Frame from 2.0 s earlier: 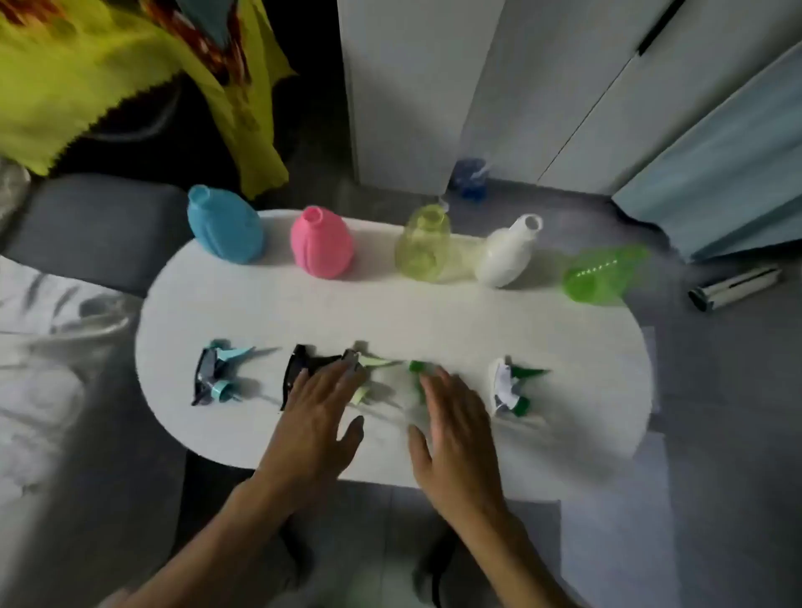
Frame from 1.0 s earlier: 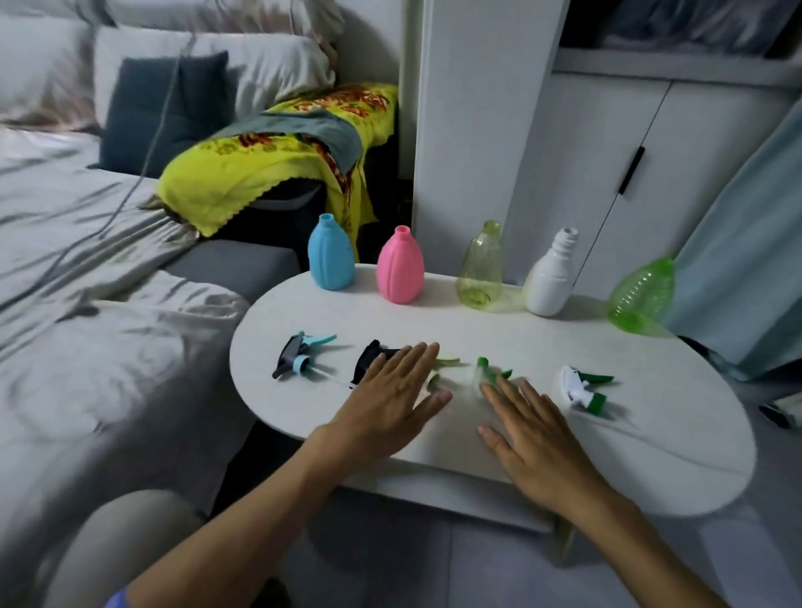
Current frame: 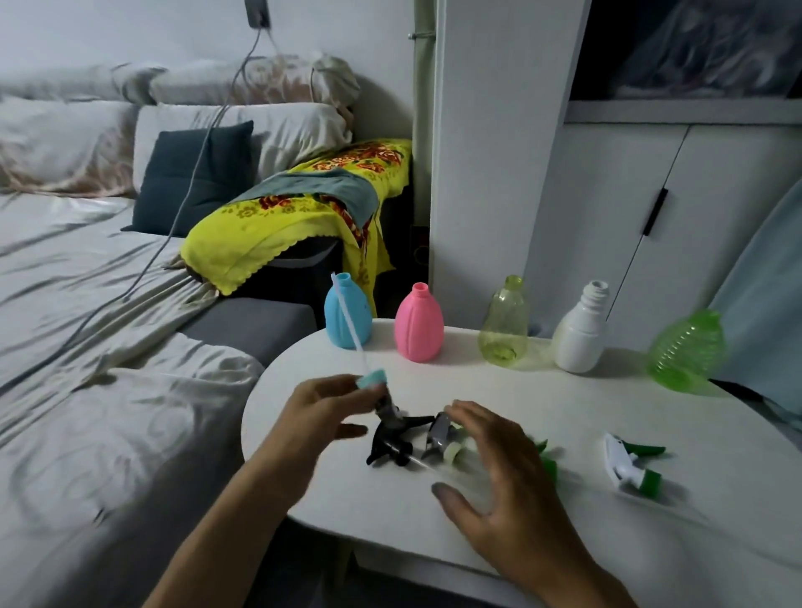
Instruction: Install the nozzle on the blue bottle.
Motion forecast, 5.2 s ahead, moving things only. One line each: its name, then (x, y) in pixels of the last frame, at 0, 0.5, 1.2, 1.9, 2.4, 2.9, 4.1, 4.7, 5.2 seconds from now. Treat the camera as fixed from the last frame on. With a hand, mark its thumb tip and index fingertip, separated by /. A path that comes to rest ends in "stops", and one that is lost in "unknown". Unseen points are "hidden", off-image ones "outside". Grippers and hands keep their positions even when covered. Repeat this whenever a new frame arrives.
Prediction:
blue bottle: (348, 315) (348, 315) (358, 304) (411, 394) (462, 418) (465, 425) (481, 425) (532, 419) (531, 422)
grey and blue spray nozzle: (382, 401) (509, 402) (560, 393) (642, 411) (560, 431) (560, 441) (565, 375) (616, 362) (621, 369)
left hand: (386, 394)/(389, 395) (374, 321)/(389, 347) (380, 327)/(343, 300) (407, 449)/(399, 356) (452, 468)/(455, 373) (453, 469)/(456, 379) (492, 480)/(463, 383) (547, 476)/(497, 377) (538, 484)/(519, 393)
right hand: (434, 487)/(441, 406) (485, 402)/(494, 395) (526, 393)/(536, 375) (599, 429)/(609, 391) (530, 448)/(536, 414) (528, 446)/(551, 399) (536, 413)/(527, 396) (597, 381)/(573, 368) (597, 375)/(572, 370)

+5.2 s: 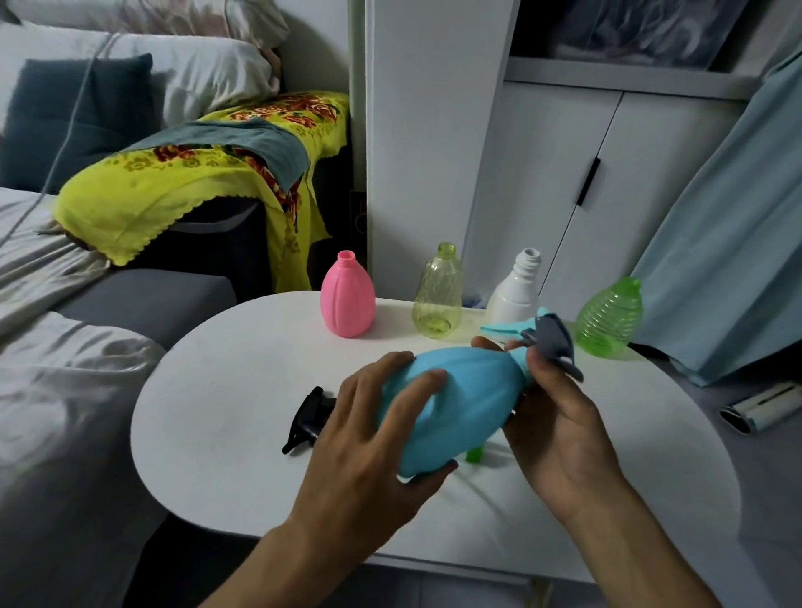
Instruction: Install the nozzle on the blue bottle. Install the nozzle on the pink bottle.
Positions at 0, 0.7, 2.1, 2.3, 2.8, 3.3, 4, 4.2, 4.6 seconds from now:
blue bottle: (451, 404) (472, 437) (470, 436) (454, 429) (288, 304) (267, 288) stops
grey and blue spray nozzle: (545, 342) (572, 345) (572, 346) (542, 358) (299, 212) (257, 226) stops
left hand: (458, 469)/(438, 373) (482, 486)/(455, 391) (447, 411)/(447, 407) (478, 463)/(443, 380) (323, 323)/(274, 265) (290, 302)/(257, 263) (283, 296)/(264, 288) (379, 308)/(332, 259) (376, 298)/(328, 267)
right hand: (521, 350)/(496, 344) (533, 338)/(543, 387) (523, 341)/(533, 384) (482, 340)/(487, 372) (390, 394)/(403, 368) (376, 418)/(383, 382) (402, 404)/(407, 382) (410, 407)/(417, 393) (436, 428)/(441, 417)

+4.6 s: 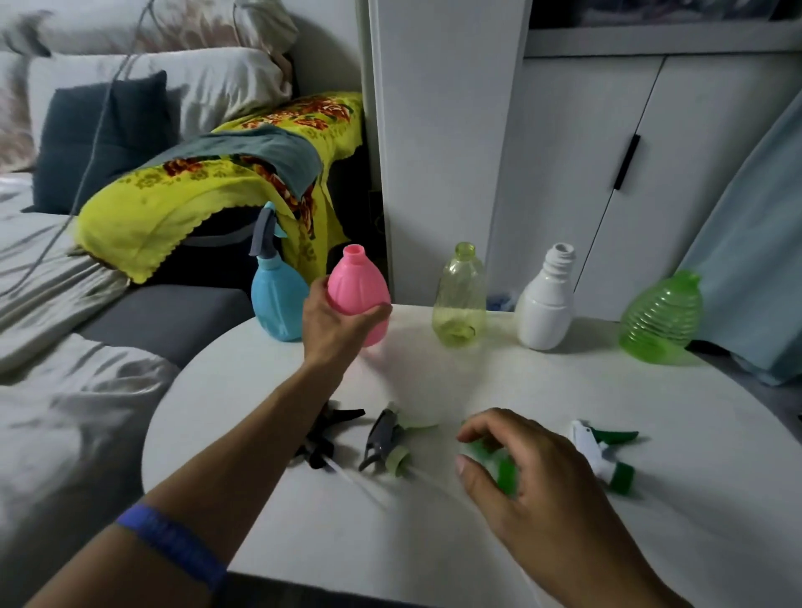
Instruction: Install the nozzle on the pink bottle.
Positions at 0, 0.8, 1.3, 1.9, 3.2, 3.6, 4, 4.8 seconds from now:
pink bottle: (358, 291) (243, 365) (341, 366) (404, 384) (386, 400) (395, 402) (383, 399) (457, 415)
black spray nozzle: (323, 435) (298, 447) (587, 320) (549, 340) (477, 413) (491, 466) (486, 385) (561, 313)
left hand: (389, 308)/(338, 276) (265, 426)/(210, 330) (350, 431)/(315, 331) (409, 447)/(384, 341) (385, 462)/(381, 348) (390, 456)/(388, 346) (395, 463)/(387, 341) (492, 526)/(462, 380)
right hand: (454, 467)/(461, 451) (289, 505)/(297, 466) (574, 343)/(609, 294) (520, 371)/(582, 303) (437, 436)/(439, 385) (474, 393)/(467, 410) (478, 426)/(452, 434) (538, 347)/(512, 331)

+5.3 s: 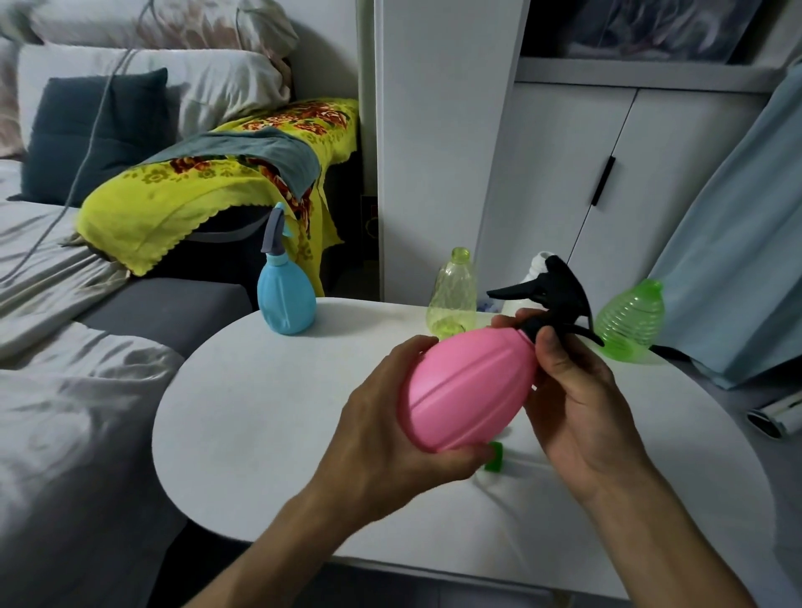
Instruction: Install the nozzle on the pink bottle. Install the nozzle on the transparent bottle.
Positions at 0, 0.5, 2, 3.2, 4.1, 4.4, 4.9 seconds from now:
pink bottle: (467, 389) (490, 423) (377, 301) stops
black spray nozzle: (555, 301) (578, 337) (384, 246) (375, 244) stops
transparent yellowish bottle: (452, 296) (452, 296) (452, 296) (456, 288) (378, 398) (376, 402) (419, 411)
grey and pale green spray nozzle: (395, 430) (395, 430) (395, 430) (649, 326) (712, 326) (634, 338) (547, 385)
left hand: (496, 469)/(450, 343) (510, 506)/(471, 370) (398, 323)/(359, 278) (486, 323)/(433, 280) (378, 450)/(359, 361) (377, 457)/(364, 365) (405, 460)/(407, 375)
right hand: (535, 330)/(515, 321) (530, 329)/(547, 373) (449, 391)/(450, 375) (623, 359)/(613, 339) (662, 334)/(647, 304) (576, 362)/(560, 327) (498, 409)/(548, 338)

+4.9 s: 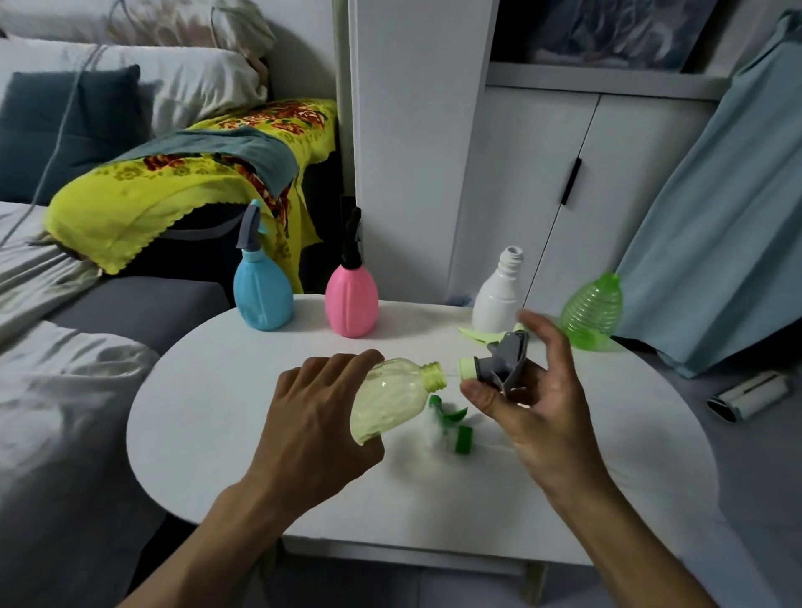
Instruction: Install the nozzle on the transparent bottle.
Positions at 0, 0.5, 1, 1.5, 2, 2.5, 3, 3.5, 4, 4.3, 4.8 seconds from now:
transparent yellowish bottle: (390, 396) (383, 403) (380, 416) (381, 423) (380, 425) (378, 426) (377, 423) (381, 410) (389, 409) stops
grey and pale green spray nozzle: (500, 362) (484, 375) (472, 402) (467, 409) (477, 404) (473, 408) (471, 406) (469, 407) (477, 404) stops
left hand: (377, 443)/(378, 362) (368, 445)/(375, 364) (365, 455)/(380, 374) (373, 466)/(386, 379) (379, 475)/(392, 379) (367, 470)/(382, 382) (361, 462)/(378, 378) (351, 439)/(371, 363) (356, 435)/(378, 364) (357, 436)/(377, 363) (365, 439)/(383, 364)
right hand: (460, 390)/(507, 323) (466, 399)/(482, 364) (460, 412)/(470, 385) (443, 431)/(444, 399) (447, 431)/(453, 398) (442, 434)/(448, 401) (441, 413)/(448, 399) (437, 405)/(448, 366) (447, 396)/(454, 361) (441, 400)/(458, 358) (448, 403)/(460, 359)

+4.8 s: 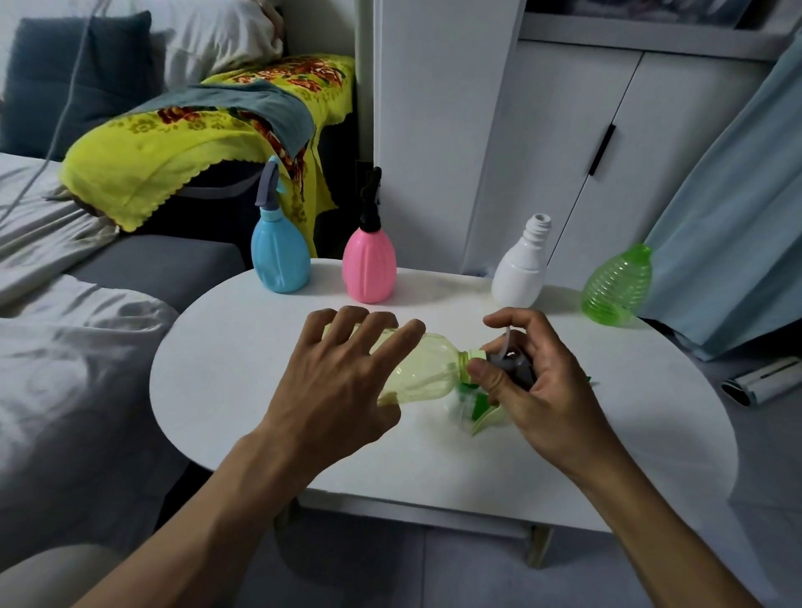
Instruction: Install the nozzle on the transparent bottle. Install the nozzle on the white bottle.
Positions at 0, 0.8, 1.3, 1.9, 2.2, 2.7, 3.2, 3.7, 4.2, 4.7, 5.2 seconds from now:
transparent yellowish bottle: (417, 367) (440, 436) (447, 479) (486, 413) (470, 430) (485, 413) (463, 368) (445, 296) (447, 265) stops
grey and pale green spray nozzle: (508, 366) (516, 297) (544, 325) (568, 318) (555, 318) (557, 315) (531, 288) (461, 207) (466, 196) stops
left hand: (385, 400)/(406, 326) (457, 437)/(467, 417) (469, 494)/(480, 451) (508, 457)/(486, 373) (499, 459)/(484, 397) (510, 451)/(489, 377) (500, 408)/(462, 341) (439, 362)/(406, 271) (400, 380)/(401, 327) (399, 399)/(400, 345) (404, 400)/(402, 349)
right hand: (475, 366)/(487, 323) (510, 333)/(488, 318) (499, 338)/(519, 381) (503, 307)/(520, 349) (486, 323)/(510, 361) (495, 316)/(505, 355) (462, 306)/(475, 312) (415, 289)/(458, 252) (431, 254)/(465, 236) (437, 257)/(471, 235) (508, 277)/(518, 268)

